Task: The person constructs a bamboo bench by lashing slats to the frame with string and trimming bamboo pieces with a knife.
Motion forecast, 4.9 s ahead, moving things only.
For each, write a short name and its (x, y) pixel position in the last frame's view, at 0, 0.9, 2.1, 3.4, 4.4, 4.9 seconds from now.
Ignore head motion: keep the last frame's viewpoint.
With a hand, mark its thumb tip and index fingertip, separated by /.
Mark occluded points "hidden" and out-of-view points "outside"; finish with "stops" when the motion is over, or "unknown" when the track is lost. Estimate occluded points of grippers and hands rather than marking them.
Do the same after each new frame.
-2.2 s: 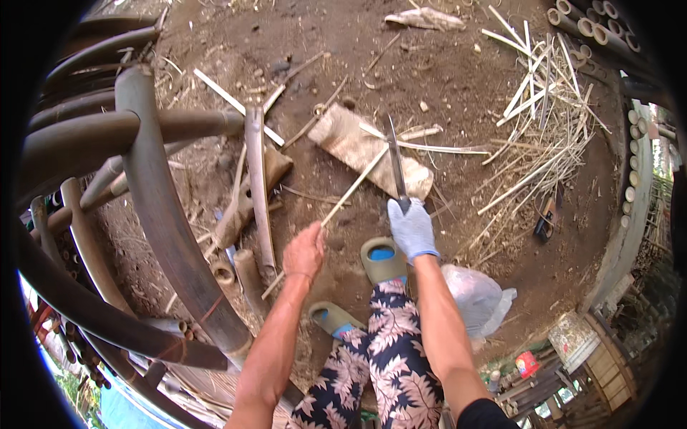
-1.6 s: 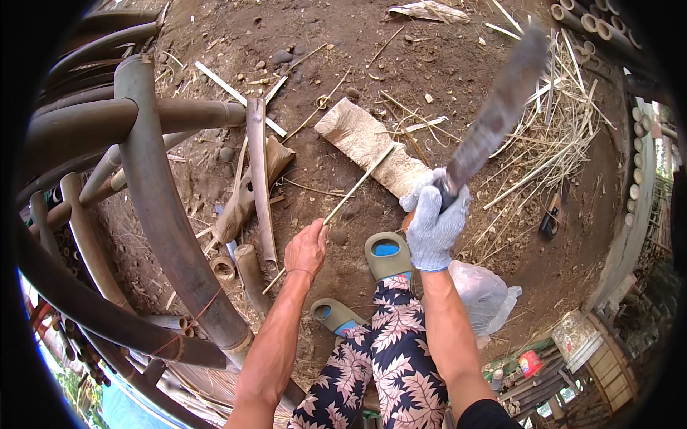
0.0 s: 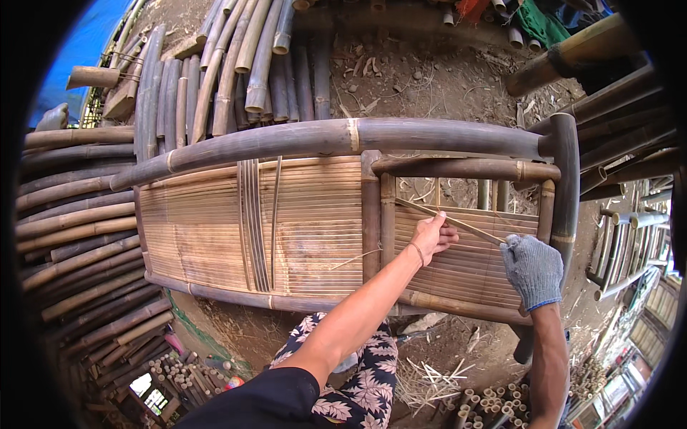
bamboo slat: (459, 224) (469, 207) (468, 192) stops
reddish lashing string: hidden (546, 257) (533, 198) (495, 170) (511, 178) (537, 130)
left hand: (442, 212)/(449, 226) (469, 205)/(462, 205) (461, 204)/(461, 183) (489, 183)/(489, 185) (491, 196)/(488, 192) (490, 196)/(488, 195)
right hand: (507, 247)/(515, 251) (477, 205)/(484, 210) (558, 204)/(575, 176) (499, 187)/(500, 181) (508, 210)/(521, 207) (578, 147)/(561, 149)

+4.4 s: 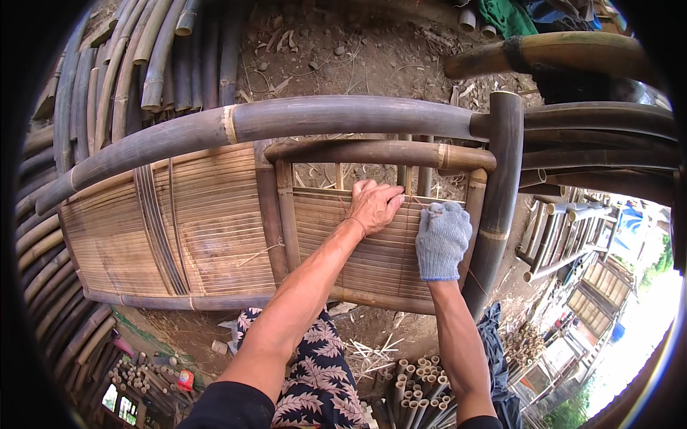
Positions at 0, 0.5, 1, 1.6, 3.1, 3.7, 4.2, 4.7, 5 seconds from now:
reddish lashing string: (421, 204) (476, 210) (428, 230) (469, 224) stops
reddish lashing string: (341, 206) (341, 206) (341, 206) (345, 208) (348, 219) (352, 205) (371, 253) (342, 203) (342, 203)
left hand: (402, 200)/(401, 192) (402, 199)/(401, 195) (403, 198)/(401, 191) (345, 223)/(340, 221) (344, 181)/(345, 178) (350, 203)/(350, 202) (399, 356)/(393, 349) (352, 222)/(330, 183) (353, 223)/(333, 184)
right hand: (421, 218)/(437, 215) (518, 183)/(493, 179) (448, 265)/(450, 272) (459, 280)/(466, 264) (357, 183)/(361, 184) (364, 217)/(371, 199) (413, 256)/(399, 264) (422, 210)/(421, 219) (380, 272)/(381, 272)

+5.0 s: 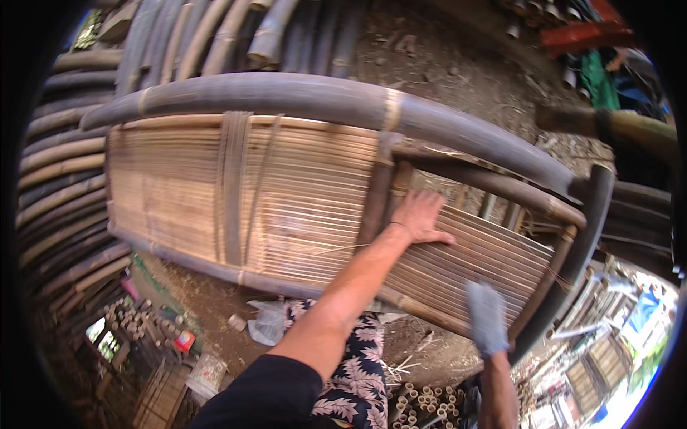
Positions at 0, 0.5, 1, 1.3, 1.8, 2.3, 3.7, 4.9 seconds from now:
bamboo slat: (258, 188) (265, 180) (503, 266) (504, 247) (504, 226) (501, 228) (483, 219) (483, 219)
reddish lashing string: (460, 226) (460, 226) (460, 226) hidden hidden hidden (459, 202) (459, 213)
left hand: (456, 246)/(443, 203) (279, 165)/(264, 162) (541, 333)/(511, 302) (538, 280)/(503, 259) (525, 241)/(491, 232) (515, 237)/(483, 230) (454, 197)/(453, 200) (457, 209)/(458, 196)
right hand: (472, 299)/(474, 300) (504, 332)/(496, 339) (455, 354)/(450, 362) (441, 359)/(439, 366) (544, 248)/(545, 249) (528, 214)/(526, 217) (467, 206)/(467, 208) (457, 220)/(467, 226)

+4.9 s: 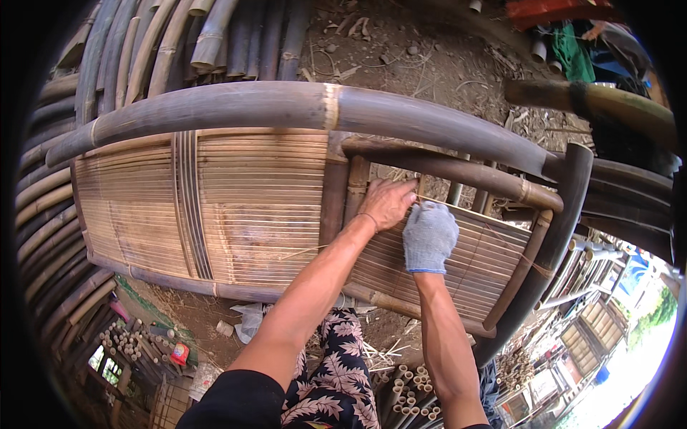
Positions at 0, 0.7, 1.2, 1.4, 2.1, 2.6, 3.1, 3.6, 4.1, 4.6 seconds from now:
reddish lashing string: (515, 251) (515, 251) (515, 251) (515, 251) (515, 245) (483, 187) (476, 203) (497, 249) (480, 230) (537, 248)
reddish lashing string: (416, 199) (446, 210) (433, 227) (402, 240) (412, 215) (412, 215) hidden hidden hidden hidden
left hand: (413, 196)/(413, 182) (419, 204)/(406, 186) (411, 193)/(405, 192) (409, 193)/(402, 189) (507, 247)/(516, 239) (453, 196)/(457, 191) (479, 208)/(471, 205) (472, 210)/(465, 202) (472, 212)/(467, 207) (472, 211)/(467, 209)
right hand: (414, 208)/(426, 213) (528, 202)/(510, 206) (443, 254)/(449, 263) (424, 270)/(426, 272) (498, 320)/(530, 306) (537, 216)/(536, 215) (488, 217)/(491, 206) (559, 359)/(565, 358) (489, 248)/(489, 253) (619, 253)/(599, 256)

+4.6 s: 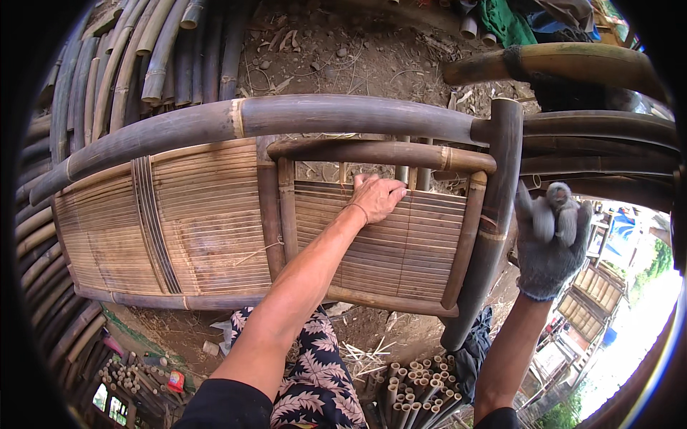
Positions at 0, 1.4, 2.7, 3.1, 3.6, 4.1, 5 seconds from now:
bamboo slat: hidden (192, 223) (374, 185) (367, 183) (373, 179) stops
reddish lashing string: (472, 213) hidden (483, 241) (483, 241) (477, 238) (467, 233) (432, 209)
left hand: (405, 192)/(403, 192) (179, 234)/(176, 226) (399, 189)/(373, 191) (393, 194)/(372, 190) (387, 200)/(387, 170) (418, 196)/(387, 179) (399, 167)/(395, 172)
right hand: (565, 195)/(538, 203) (349, 359)/(350, 349) (418, 184)/(426, 189) (406, 167)/(413, 182) (432, 209)/(457, 186) (516, 304)/(520, 297) (412, 180)/(421, 176)

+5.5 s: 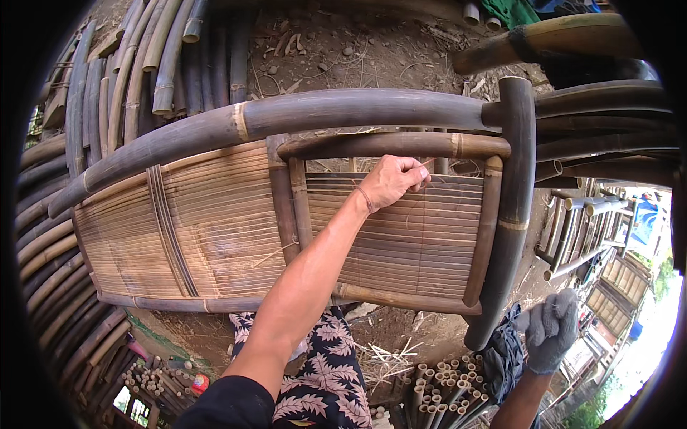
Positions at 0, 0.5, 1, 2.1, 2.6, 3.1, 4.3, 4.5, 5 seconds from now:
reddish lashing string: (427, 188) (432, 195) (466, 214) (453, 205) (439, 208) (438, 217) (434, 212) (420, 214) (480, 201)
left hand: (427, 171)/(427, 182) (429, 181)/(427, 189) (410, 172)/(408, 162) (445, 209)/(442, 215) (443, 212)/(449, 215) (422, 223)/(418, 246) (414, 178)/(411, 182) (411, 176)/(407, 177) (371, 225)/(358, 218)
right hand: (577, 297)/(558, 313) (445, 226)/(446, 217) (578, 339)/(579, 335) (496, 249)/(499, 235) (461, 255)/(463, 261) (467, 270)/(462, 281) (451, 256)/(456, 259) (436, 274)/(433, 264) (603, 304)/(599, 304)

